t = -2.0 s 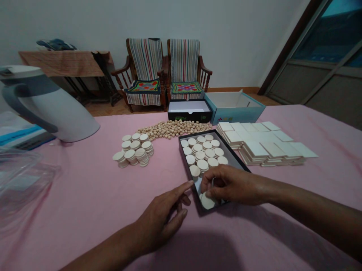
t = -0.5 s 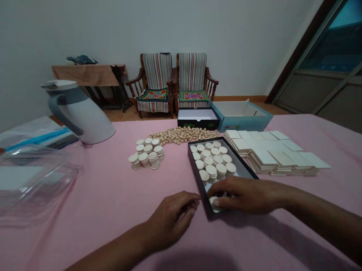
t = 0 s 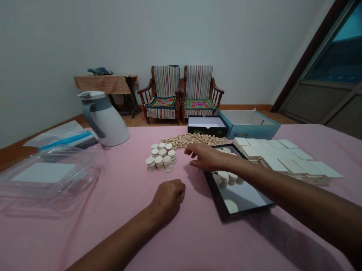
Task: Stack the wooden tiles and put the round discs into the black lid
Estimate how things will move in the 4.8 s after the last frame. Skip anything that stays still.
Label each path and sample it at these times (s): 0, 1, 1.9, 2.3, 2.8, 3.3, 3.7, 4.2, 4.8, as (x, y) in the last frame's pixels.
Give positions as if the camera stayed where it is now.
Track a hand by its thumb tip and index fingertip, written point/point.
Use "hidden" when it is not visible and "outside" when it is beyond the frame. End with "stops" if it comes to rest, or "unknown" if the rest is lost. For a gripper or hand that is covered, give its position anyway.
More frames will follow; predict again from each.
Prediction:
black box lid: (236, 181) (236, 181) (236, 181) (236, 181) (236, 181) (230, 177) (219, 175) (206, 161) (207, 160)
stack of round wooden discs: (172, 156) (172, 158) (177, 156) (229, 170) (240, 188) (231, 187) (214, 185) (208, 168) (209, 171)
left hand: (174, 200)/(180, 203) (173, 194)/(177, 199) (172, 195)/(177, 198) (173, 192)/(177, 197) (229, 230)/(227, 200) (230, 216)/(222, 213) (211, 209)/(204, 211) (199, 188)/(196, 186) (195, 190)/(197, 186)
right hand: (192, 163)/(186, 156) (173, 166)/(168, 159) (181, 161)/(175, 156) (234, 176)/(225, 171) (248, 195)/(238, 190) (238, 195)/(230, 189) (221, 190)/(212, 184) (214, 172)/(205, 168) (217, 174)/(205, 173)

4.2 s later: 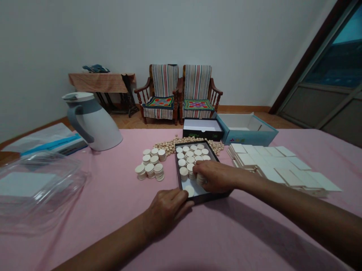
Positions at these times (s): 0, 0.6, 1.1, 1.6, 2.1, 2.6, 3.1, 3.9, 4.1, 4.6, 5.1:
stack of round wooden discs: (201, 179) (202, 183) (200, 188) (198, 190) (198, 188) (199, 188) (194, 183) (187, 183) (186, 183) stops
left hand: (190, 204)/(187, 201) (186, 205)/(188, 201) (179, 208)/(187, 197) (178, 208)/(183, 192) (178, 208)/(183, 190) (179, 207)/(179, 198) (181, 209)/(180, 191) (181, 209)/(180, 189) (180, 209)/(180, 190) (181, 209)/(180, 190) (158, 197)/(163, 197)
right hand: (208, 185)/(198, 180) (210, 188)/(198, 185) (207, 192)/(196, 189) (206, 192)/(195, 193) (211, 191)/(195, 187) (222, 197)/(215, 210) (216, 195)/(204, 201) (203, 184)/(199, 187) (197, 187)/(197, 190) (195, 190)/(193, 196) (193, 164)/(187, 165)

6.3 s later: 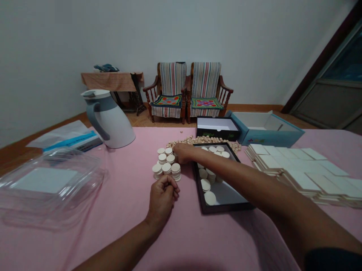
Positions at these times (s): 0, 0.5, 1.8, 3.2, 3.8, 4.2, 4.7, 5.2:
stack of round wooden discs: (177, 157) (178, 154) hidden (218, 188) (218, 187) (218, 189) (228, 184) (228, 192)
left hand: (175, 189)/(175, 188) (174, 190)/(176, 189) (178, 194)/(181, 192) stops

